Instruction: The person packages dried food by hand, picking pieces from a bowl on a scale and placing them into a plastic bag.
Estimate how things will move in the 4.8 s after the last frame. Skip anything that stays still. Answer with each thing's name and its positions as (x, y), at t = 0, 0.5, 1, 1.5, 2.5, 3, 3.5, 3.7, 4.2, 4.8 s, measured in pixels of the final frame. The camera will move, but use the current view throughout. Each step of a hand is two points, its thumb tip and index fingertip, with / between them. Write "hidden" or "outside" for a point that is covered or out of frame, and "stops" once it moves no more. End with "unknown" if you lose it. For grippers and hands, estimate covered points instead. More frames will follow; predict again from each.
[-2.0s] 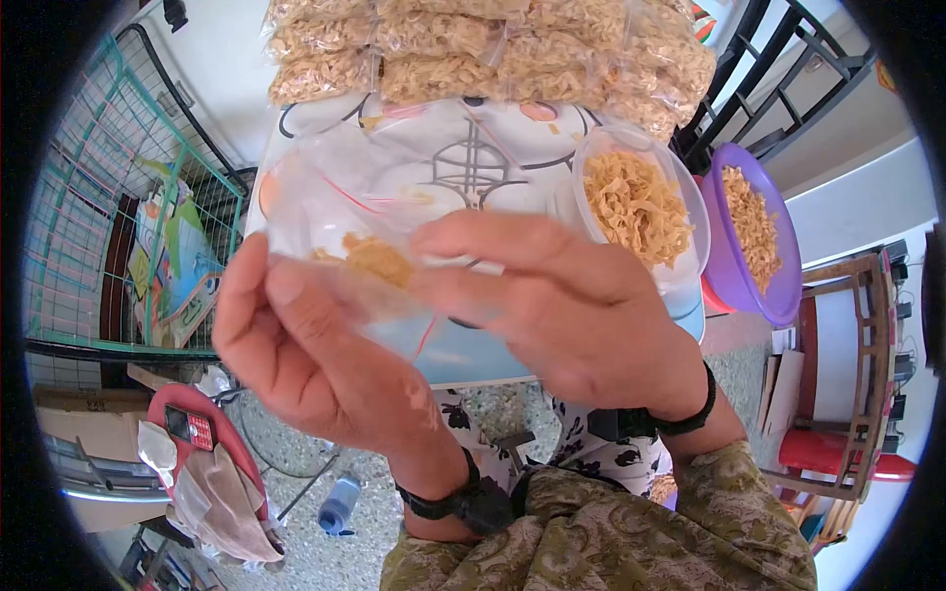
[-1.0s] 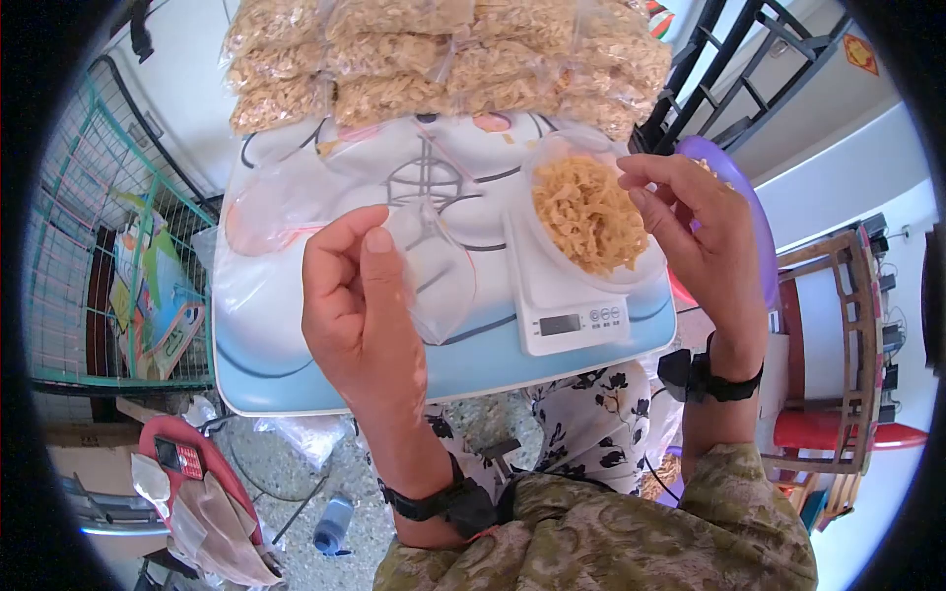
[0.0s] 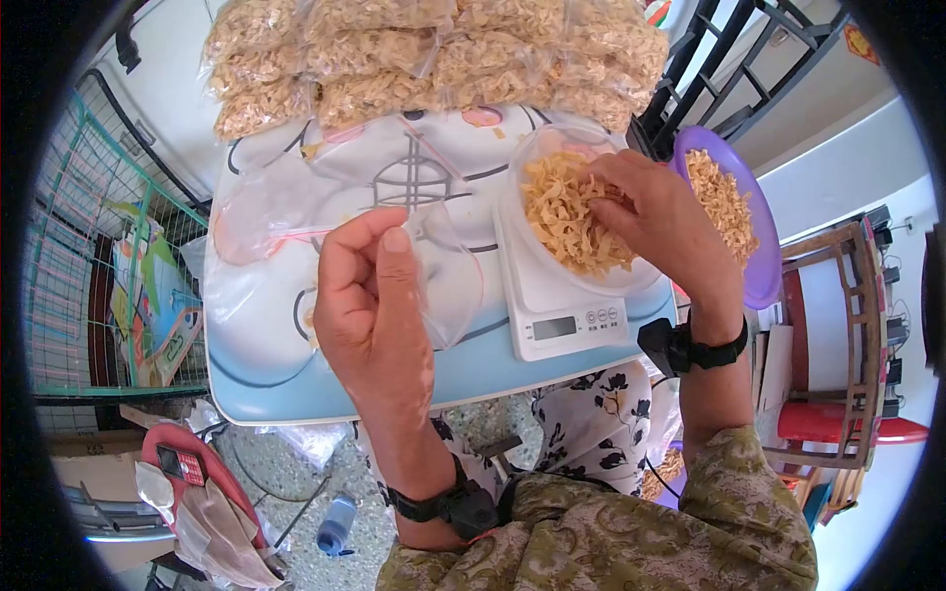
clear zip bag with red seal: (442, 275) (440, 277) (442, 276) (439, 277) (437, 278) (439, 277) (439, 288) (427, 317) (411, 314) (406, 306)
bunch of dried yellow strips: hidden hidden hidden hidden (629, 165) (648, 146) (511, 209) (408, 256) (411, 285) (413, 306)
left hand: (395, 229)/(397, 214) (392, 231)/(395, 214) (394, 231)/(395, 215) (392, 231)/(393, 214) (388, 233)/(389, 217) (385, 233)/(388, 220) (374, 237)/(378, 222) (361, 246)/(365, 223) (352, 252)/(353, 231) (357, 247)/(361, 232)
right hand: (605, 202)/(595, 167) (627, 174)/(625, 163) (614, 203)/(609, 179) (586, 236)/(584, 165) (654, 153)/(644, 139) (679, 149)/(654, 131) (548, 221)/(539, 176) (450, 270)/(445, 236) (452, 320)/(435, 296) (456, 314)/(418, 287)

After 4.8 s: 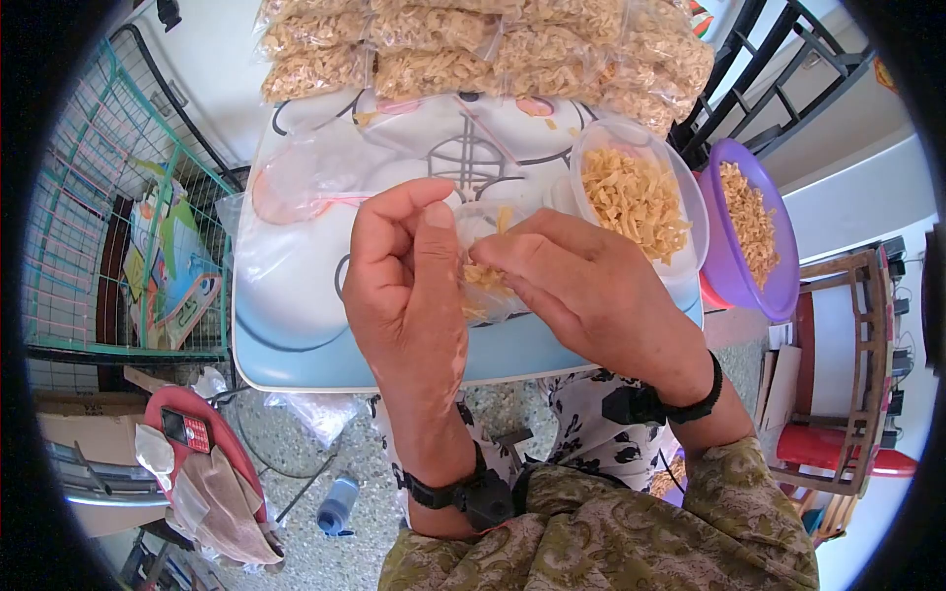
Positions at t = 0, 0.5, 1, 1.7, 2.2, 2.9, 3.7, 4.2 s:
clear zip bag with red seal: (482, 266) (492, 288) (490, 266) (497, 275) (472, 261) (392, 237) (495, 240) (493, 241)
left hand: (440, 201)/(442, 189) (473, 217)/(470, 193) (460, 216)/(454, 196) (458, 218)/(434, 176) (311, 238)/(315, 207) (345, 234)/(303, 212) (450, 202)/(439, 200) (443, 196)/(442, 204)
right hand: (524, 282)/(493, 250) (506, 284)/(506, 264) (521, 308)/(507, 297) (509, 245)/(503, 207) (526, 192)/(528, 201) (482, 249)/(471, 186) (517, 306)/(510, 214) (520, 328)/(519, 302)

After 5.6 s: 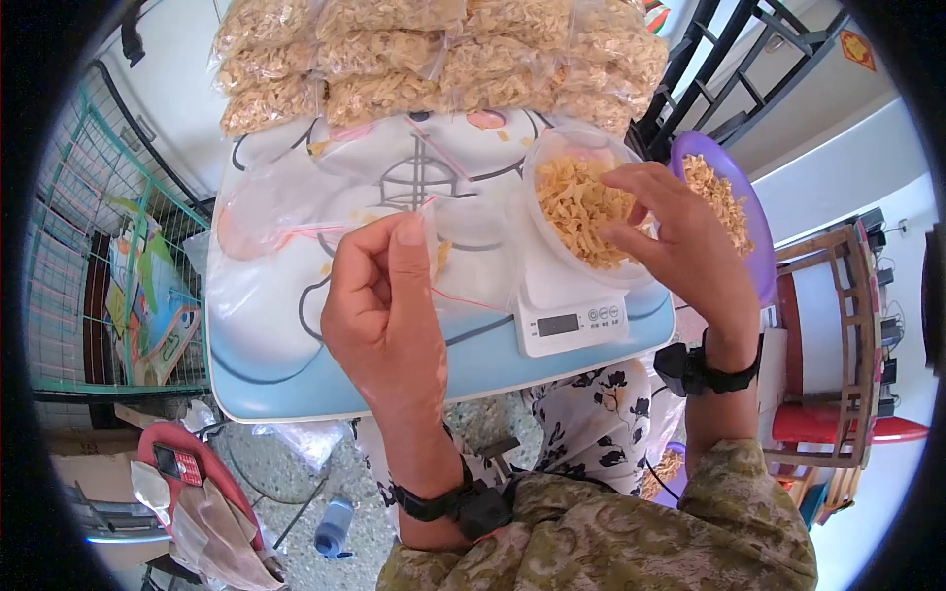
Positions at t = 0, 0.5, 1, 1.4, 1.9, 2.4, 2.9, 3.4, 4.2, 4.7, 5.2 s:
bunch of dried yellow strips: hidden hidden hidden hidden (618, 160) (633, 170) (625, 182) (601, 192) (620, 165) (640, 160) (636, 161)
right hand: (617, 226)/(615, 180) (595, 210)/(596, 180) (612, 195)/(615, 168) (583, 215)/(590, 181) (647, 172)/(649, 178) (667, 153)/(663, 157) (663, 155)/(657, 154) (647, 176)/(649, 147) (639, 177)/(638, 158) (656, 167)/(633, 129) (668, 165)/(642, 129)

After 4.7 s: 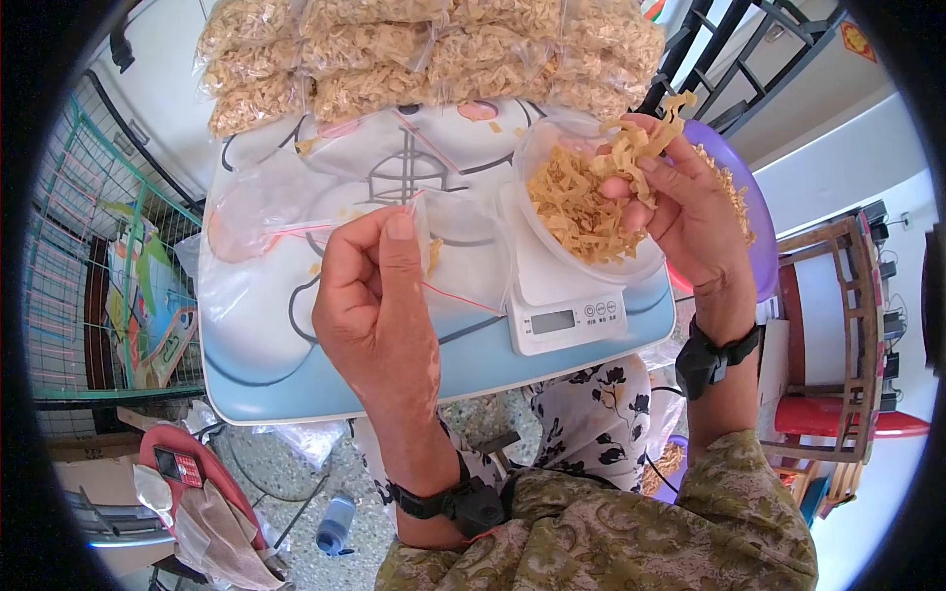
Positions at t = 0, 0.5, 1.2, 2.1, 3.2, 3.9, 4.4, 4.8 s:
clear zip bag with red seal: hidden hidden (459, 254) (430, 268) (419, 266) (390, 263) (420, 253) (443, 249)
bunch of dried yellow strips: (636, 149) (632, 151) (621, 165) (431, 259) (422, 262) hidden hidden hidden
right hand: (653, 157)/(628, 118) (665, 155)/(638, 117) (658, 168)/(633, 133) (476, 265)/(466, 252) (454, 261)/(420, 235) (441, 320)/(395, 279) (506, 281)/(482, 235) (640, 234)/(650, 178)

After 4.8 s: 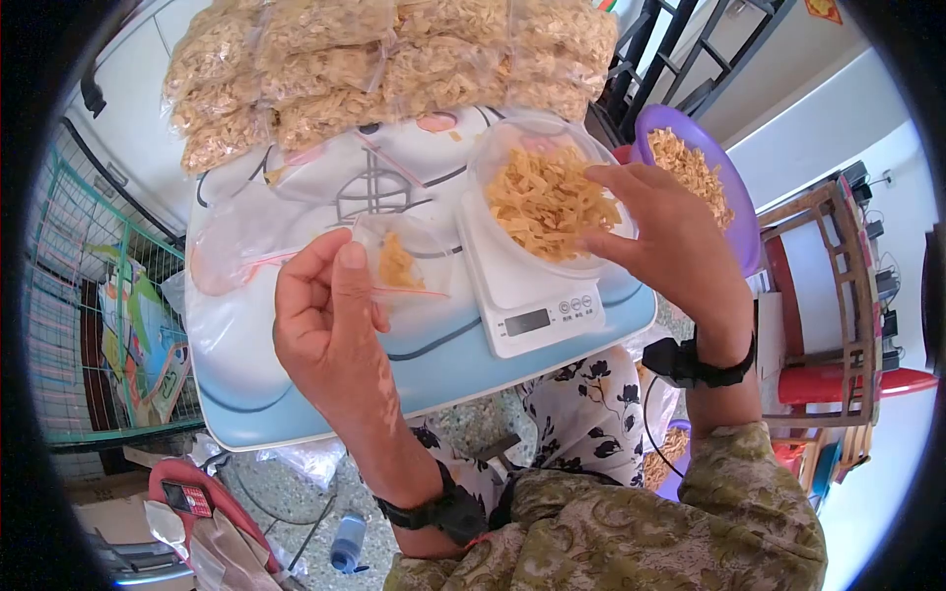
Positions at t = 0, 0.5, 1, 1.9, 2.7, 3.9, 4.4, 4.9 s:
clear zip bag with red seal: (402, 266) (410, 260) (399, 262) (378, 276) (352, 276) (367, 283) (385, 269) (382, 274)
bunch of dried yellow strips: hidden (577, 195) (617, 139) (384, 270) (350, 275) hidden hidden hidden
left hand: (351, 242)/(342, 237) (350, 236)/(349, 230) (339, 241)/(339, 239) (334, 254)/(338, 244) (307, 267)/(310, 253) (308, 259)/(309, 260) (330, 249)/(328, 248) (325, 252)/(324, 251)
right hand: (603, 227)/(606, 169) (589, 213)/(582, 181) (640, 136)/(625, 124) (417, 279)/(397, 255) (406, 305)/(362, 267) (551, 191)/(531, 159) (537, 200)/(528, 140) (564, 158)/(568, 151)

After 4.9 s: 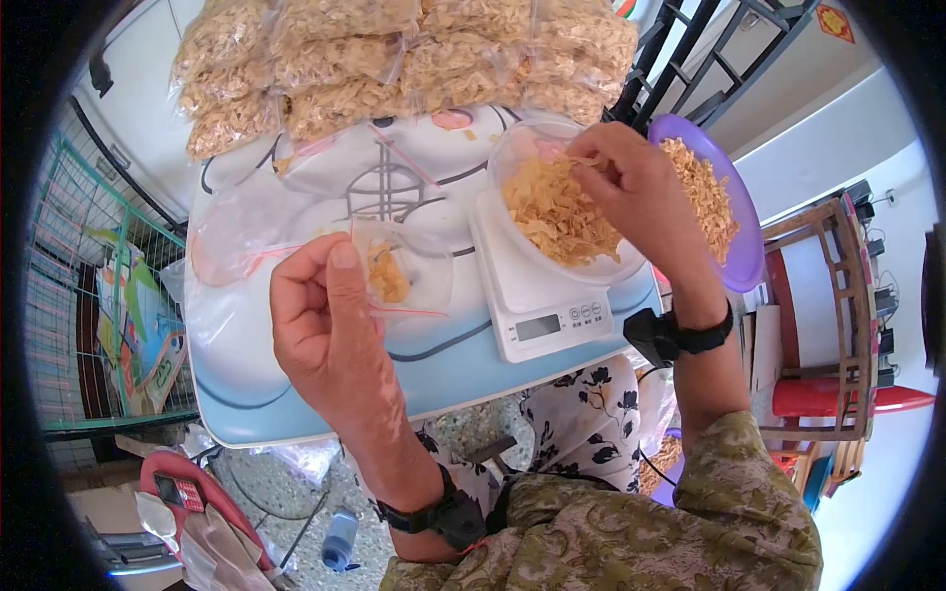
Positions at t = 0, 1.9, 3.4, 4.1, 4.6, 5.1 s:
clear zip bag with red seal: (399, 272) hidden (400, 275) (360, 310) (357, 305) hidden
bunch of dried yellow strips: hidden (555, 225) (581, 175) (363, 283) (365, 297) (366, 304)
right hand: (586, 164)/(590, 156) (560, 246)/(555, 210) (599, 174)/(575, 159) (411, 290)/(389, 266) (407, 311)/(395, 292) (395, 297)/(390, 273)

